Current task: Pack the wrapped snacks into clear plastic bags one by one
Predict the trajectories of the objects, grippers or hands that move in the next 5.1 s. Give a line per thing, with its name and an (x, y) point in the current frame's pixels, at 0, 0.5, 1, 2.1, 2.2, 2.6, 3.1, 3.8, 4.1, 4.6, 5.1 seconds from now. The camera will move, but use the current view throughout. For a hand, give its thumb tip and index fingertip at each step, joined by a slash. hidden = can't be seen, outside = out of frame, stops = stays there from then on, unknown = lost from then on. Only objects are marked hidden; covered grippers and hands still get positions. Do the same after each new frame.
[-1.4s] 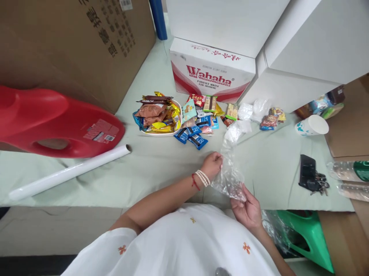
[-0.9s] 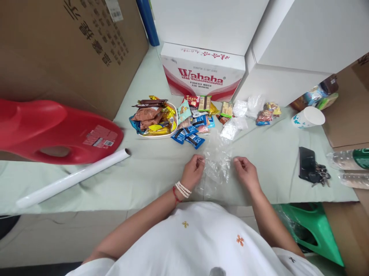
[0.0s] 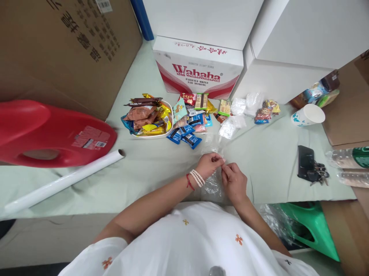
clear plastic wrap sheet: (214, 175) (212, 173) (208, 163) (217, 155) (219, 155) (230, 143) (204, 162) (194, 172) (197, 178) (195, 183) (195, 183)
left hand: (225, 159)/(220, 162) (192, 156)/(188, 159) (178, 163)/(188, 156) (200, 149)/(198, 134) (202, 143)/(207, 129) (212, 139)/(223, 120) (173, 183)/(180, 187) (176, 187)/(182, 169) (165, 192)/(171, 185) (165, 183)/(170, 177) (171, 186)/(175, 173)
right hand: (223, 169)/(218, 165) (235, 154)/(234, 158) (228, 157)/(230, 161) (232, 156)/(234, 161) (232, 156)/(234, 161) (232, 156)/(233, 160) (229, 152)/(231, 156) (204, 187)/(200, 177) (219, 194)/(213, 188) (195, 148)/(198, 141) (183, 133)/(190, 126)

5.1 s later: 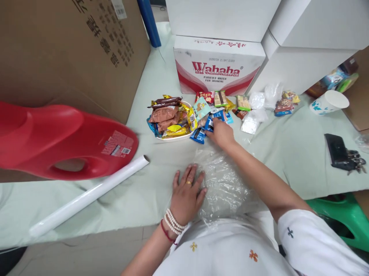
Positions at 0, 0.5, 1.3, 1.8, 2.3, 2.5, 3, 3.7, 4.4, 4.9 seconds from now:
clear plastic wrap sheet: (224, 184) (224, 184) (224, 184) (223, 182) (227, 171) (217, 167) (214, 164) (221, 169) (223, 171) (220, 170)
blue snack packet: (219, 139) (221, 137) (225, 176) (227, 176) (227, 176) (227, 176) (232, 173) (228, 170) stops
left hand: (204, 189)/(205, 174) (200, 191)/(202, 173) (207, 190)/(200, 166) (192, 208)/(209, 196) (196, 185)/(197, 184) (178, 166)/(175, 162) (228, 182)/(237, 173) (216, 188)/(227, 184) (218, 186)/(233, 179) (221, 183)/(230, 179)
right hand: (206, 131)/(211, 123) (223, 144)/(222, 132) (232, 182)/(226, 168) (244, 210)/(234, 191) (260, 183)/(254, 185) (249, 165)/(246, 167) (226, 150)/(224, 140) (236, 182)/(222, 180) (238, 186)/(228, 187) (245, 168)/(247, 170)

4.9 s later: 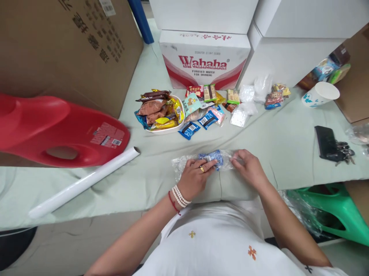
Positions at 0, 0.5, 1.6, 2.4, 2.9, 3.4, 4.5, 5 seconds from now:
clear plastic wrap sheet: (206, 161) (193, 161) (212, 157) (275, 120) (281, 107) stops
blue snack packet: (213, 159) (203, 156) (212, 158) (275, 120) (281, 107) stops
clear plastic wrap sheet: hidden hidden hidden hidden hidden hidden (204, 151) (211, 162)
wad of folded clear plastic: (240, 116) (240, 116) (240, 116) (240, 116) (240, 116) (239, 116) (241, 132) (232, 119)
left hand: (207, 173)/(216, 169) (191, 174)/(203, 167) (205, 162)/(212, 150) (177, 166)/(171, 160) (179, 176)/(180, 173) (179, 175)/(181, 174) (198, 156)/(197, 159) (206, 168)/(210, 170)
right hand: (231, 158)/(232, 160) (201, 166)/(197, 165) (218, 162)/(217, 145) (277, 123)/(277, 126) (286, 106)/(287, 111) (244, 119)/(245, 115) (250, 136)/(252, 140) (212, 157)/(212, 160)

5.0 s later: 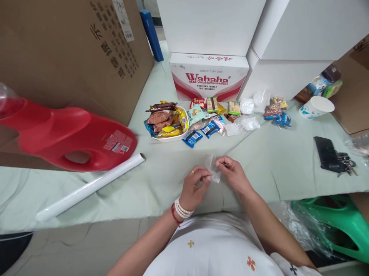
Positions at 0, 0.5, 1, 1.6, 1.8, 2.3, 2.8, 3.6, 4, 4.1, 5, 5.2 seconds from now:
clear plastic wrap sheet: (213, 169) (215, 171) (216, 182) (212, 173) (210, 171) (216, 167) (207, 172) (214, 177) (220, 176) (218, 177) (218, 167) (213, 177)
left hand: (209, 175)/(212, 177) (214, 176)/(209, 173) (198, 170)/(193, 172) (201, 168)/(199, 173) (200, 171)/(196, 173) (206, 180)/(198, 176) (197, 171)/(197, 178) (205, 163)/(202, 162) (200, 165)/(200, 170) (198, 166)/(198, 170) (202, 189)/(199, 170) (197, 187)/(201, 172)
right hand: (214, 164)/(215, 168) (213, 165)/(216, 171) (231, 169)/(231, 173) (233, 156)/(232, 158) (237, 149)/(233, 148) (205, 169)/(207, 175) (208, 172)/(213, 173) (230, 186)/(233, 188) (239, 179)/(238, 168) (230, 165)/(230, 162) (241, 144)/(241, 143) (218, 133)/(212, 127)

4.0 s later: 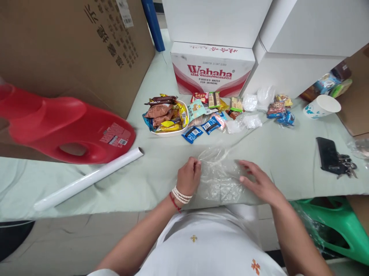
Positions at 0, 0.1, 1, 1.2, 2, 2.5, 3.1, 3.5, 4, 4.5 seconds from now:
clear plastic wrap sheet: (219, 175) (217, 175) (217, 166) (211, 175) (211, 175) (211, 175) (211, 175) (209, 179) (207, 172) (204, 161)
blue snack packet: (210, 126) (210, 126) (210, 126) (208, 126) (200, 136) (204, 162) (210, 164) stops
blue snack packet: (192, 134) (192, 134) (192, 134) (192, 134) (195, 138) (199, 163) stops
left hand: (198, 162)/(198, 166) (197, 163)/(196, 167) (200, 186)/(198, 167) (195, 184)/(199, 169) (195, 181)/(192, 165) (192, 179)/(188, 162) (180, 181)/(184, 170) (177, 171)/(179, 159) (189, 196)/(199, 185) (178, 159)/(176, 167)
right hand: (237, 177)/(237, 167) (229, 163)/(229, 161) (242, 142)/(241, 141) (218, 130)/(212, 124) (205, 142)/(202, 132) (208, 170)/(207, 160) (239, 195)/(237, 197) (233, 206)/(227, 198) (233, 185)/(229, 188) (227, 151)/(228, 155)

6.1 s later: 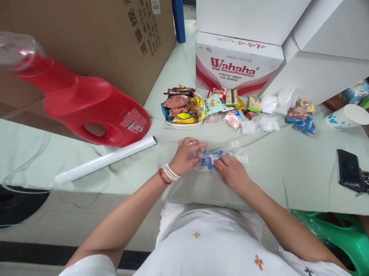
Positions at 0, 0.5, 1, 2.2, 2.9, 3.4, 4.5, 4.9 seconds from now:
clear plastic wrap sheet: (219, 158) (218, 157) (213, 160) (201, 161) (208, 155) (214, 157) (294, 127) (296, 126)
blue snack packet: (213, 158) (217, 157) (218, 159) (204, 160) (209, 156) (213, 157) (293, 127) (296, 126)
blue snack packet: (207, 160) (212, 157) (212, 158) (200, 161) (207, 156) (212, 156) (292, 128) (295, 127)
left hand: (200, 157)/(208, 144) (203, 167)/(218, 161) (209, 167)/(220, 164) (194, 160)/(197, 152) (207, 162)/(212, 156) (209, 164)/(212, 155) (185, 174)/(187, 169) (184, 174)/(186, 169)
right hand: (218, 165)/(215, 167) (217, 167)/(210, 165) (234, 160)/(227, 160) (211, 166)/(204, 160) (219, 161)/(213, 152) (219, 169)/(211, 155) (302, 132)/(298, 132) (272, 130)/(267, 125)

